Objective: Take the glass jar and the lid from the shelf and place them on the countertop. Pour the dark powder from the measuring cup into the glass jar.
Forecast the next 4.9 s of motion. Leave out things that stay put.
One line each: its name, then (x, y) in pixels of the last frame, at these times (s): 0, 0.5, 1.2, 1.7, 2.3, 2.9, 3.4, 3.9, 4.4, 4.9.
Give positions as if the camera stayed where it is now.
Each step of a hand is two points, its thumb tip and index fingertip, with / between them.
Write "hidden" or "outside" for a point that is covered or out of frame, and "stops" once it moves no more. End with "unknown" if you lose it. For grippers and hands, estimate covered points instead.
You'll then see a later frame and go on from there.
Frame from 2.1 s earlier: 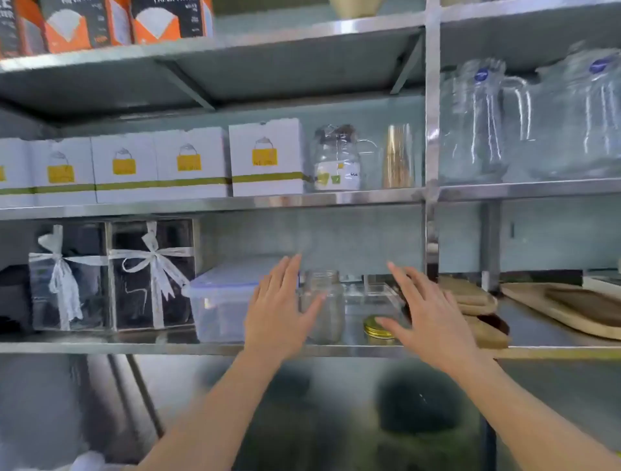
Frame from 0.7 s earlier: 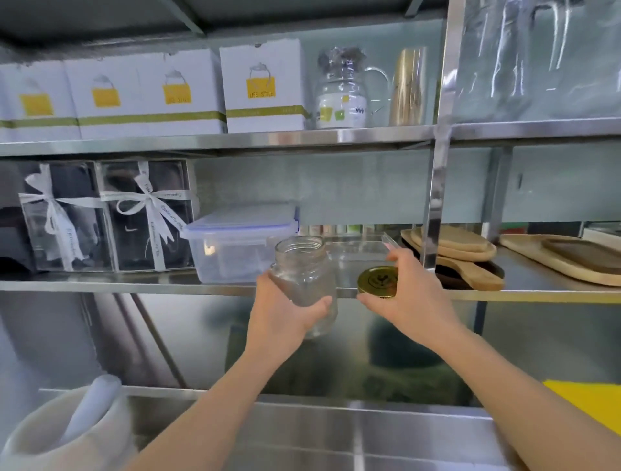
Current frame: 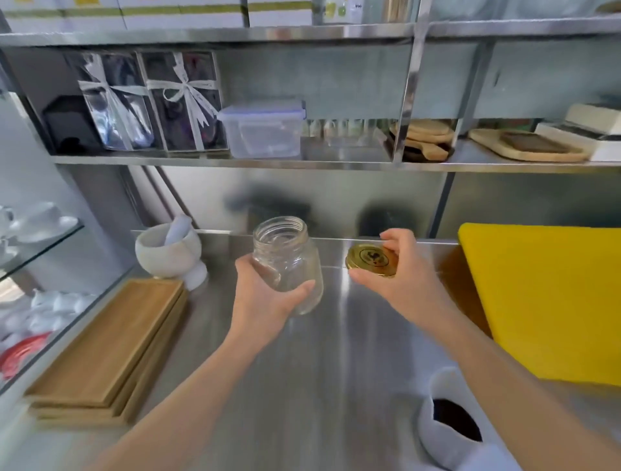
clear glass jar with handle: (288, 266) (282, 384) (288, 423) (286, 428) (286, 428) (286, 428) (286, 428) (286, 428) (286, 428) (296, 428)
gold metal jar lid: (372, 260) (346, 434) (356, 464) stops
translucent plastic measuring cup: (464, 422) (464, 422) (464, 422) (464, 422) (464, 422) (452, 419) (414, 376) (359, 409) (351, 412) (362, 384)
left hand: (312, 281)/(267, 258) (309, 405)/(265, 379) (320, 450)/(270, 400) (307, 451)/(274, 404) (441, 388)/(423, 382) (418, 383)/(431, 389) (380, 329)/(394, 338) (255, 349)/(265, 352) (269, 381)/(256, 412) (269, 386)/(260, 426)
right hand: (348, 270)/(377, 231) (325, 447)/(351, 398) outside/(358, 413) (360, 432)/(364, 402) (483, 369)/(496, 355) (472, 378)/(469, 386) (458, 334)/(443, 358) (404, 357)/(393, 371) (385, 363)/(383, 381) (384, 338)/(387, 349)

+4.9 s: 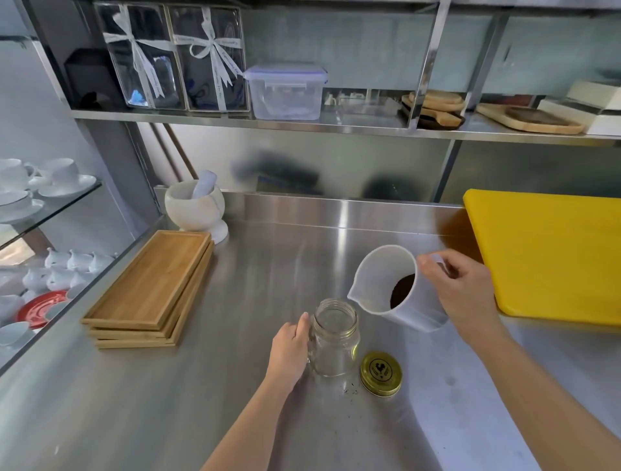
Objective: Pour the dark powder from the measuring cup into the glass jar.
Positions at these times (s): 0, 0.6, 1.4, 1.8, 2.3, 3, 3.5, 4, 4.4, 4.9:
translucent plastic measuring cup: (400, 289) (384, 286) (374, 282) (369, 289) (366, 277) (363, 279) (362, 276) (361, 273) stops
left hand: (305, 312)/(300, 341) (313, 313)/(316, 344) (315, 315)/(315, 345) (316, 314)/(320, 347) (315, 315)/(319, 351) stops
right hand: (416, 259)/(418, 267) (383, 269)/(387, 261) (368, 267)/(374, 260) (360, 270)/(368, 263) (360, 267)/(368, 256) (355, 273)/(362, 259) (352, 272)/(361, 260) (352, 269)/(361, 256) (352, 267)/(361, 255) (349, 277)/(358, 264)

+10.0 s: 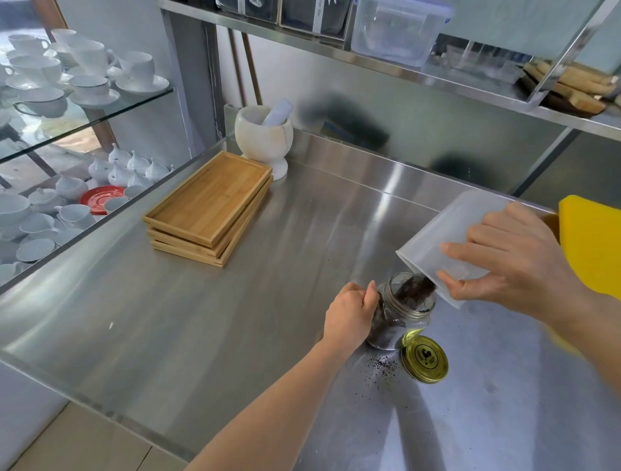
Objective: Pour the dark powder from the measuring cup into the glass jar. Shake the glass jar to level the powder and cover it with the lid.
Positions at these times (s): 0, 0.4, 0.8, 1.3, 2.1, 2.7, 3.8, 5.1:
clear glass jar with handle: (400, 313) (400, 313) (401, 313) (399, 314) (399, 312) (398, 312) (397, 318) (404, 332)
translucent plastic measuring cup: (456, 246) (458, 245) (460, 255) (488, 298) (483, 328) (493, 324) stops
left hand: (373, 282)/(368, 318) (373, 282)/(368, 318) (373, 281)/(369, 318) (370, 280)/(364, 312) (367, 279)/(365, 310) (364, 284)/(368, 314) (332, 259)/(335, 266) (370, 257)/(380, 250)
right hand: (440, 264)/(447, 243) (440, 271)/(448, 246) (451, 254)/(466, 244) (537, 285)/(532, 298) (537, 335)/(529, 332) (421, 322)/(452, 291) (380, 339)/(410, 290) (379, 344)/(409, 313)

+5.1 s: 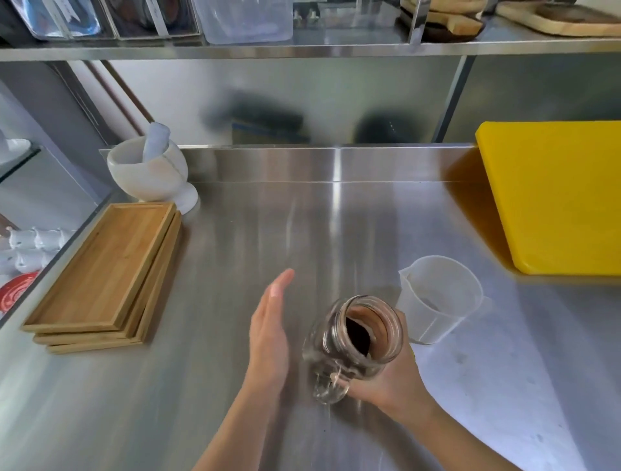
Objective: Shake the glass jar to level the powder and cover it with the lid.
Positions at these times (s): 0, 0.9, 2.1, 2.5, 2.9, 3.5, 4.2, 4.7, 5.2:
clear glass jar with handle: (352, 345) (352, 348) (352, 330) (346, 323) (332, 306) (335, 307) (333, 313) stops
gold metal jar lid: (382, 371) (382, 371) (382, 371) (382, 371) (382, 371) (382, 371) (388, 360) (390, 321) (335, 295)
left hand: (281, 285)/(295, 269) (331, 313)/(355, 306) (329, 293)/(351, 287) (324, 291)/(345, 291) (309, 284)/(334, 288) (308, 284)/(324, 281) (320, 326)/(313, 325) (336, 344)/(317, 319) (323, 337)/(309, 309)
right hand: (327, 373)/(355, 318) (332, 384)/(359, 307) (329, 366)/(362, 293) (323, 363)/(352, 293) (313, 343)/(336, 279) (322, 348)/(344, 276) (366, 373)/(378, 327) (361, 336)/(374, 291) (324, 316)/(317, 271)

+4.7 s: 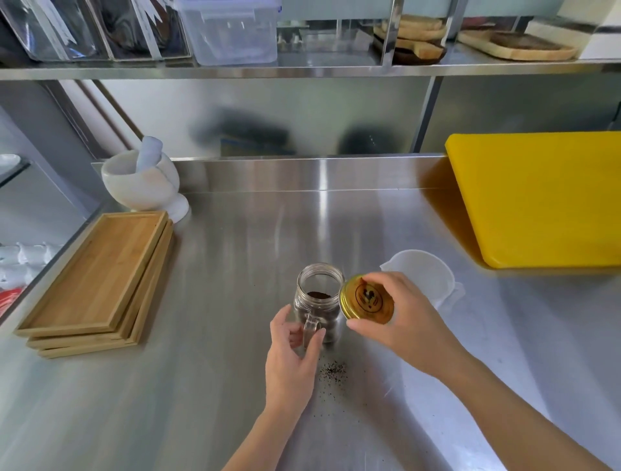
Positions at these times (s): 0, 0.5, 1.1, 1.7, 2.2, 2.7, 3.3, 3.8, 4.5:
gold metal jar lid: (367, 299) (320, 280) (318, 283) (319, 281) (319, 280) (318, 283) (318, 274) (316, 280) (318, 283)
left hand: (323, 333)/(305, 309) (311, 328)/(298, 302) (343, 322)/(292, 292) (340, 316)/(300, 296) (337, 316)/(297, 292) (336, 320)/(299, 295) stops
right hand: (345, 320)/(355, 279) (311, 304)/(304, 265) (322, 307)/(298, 265) (328, 304)/(296, 269) (319, 304)/(302, 264) (330, 305)/(304, 271) (333, 296)/(297, 263) (323, 308)/(305, 270) (339, 304)/(294, 279)

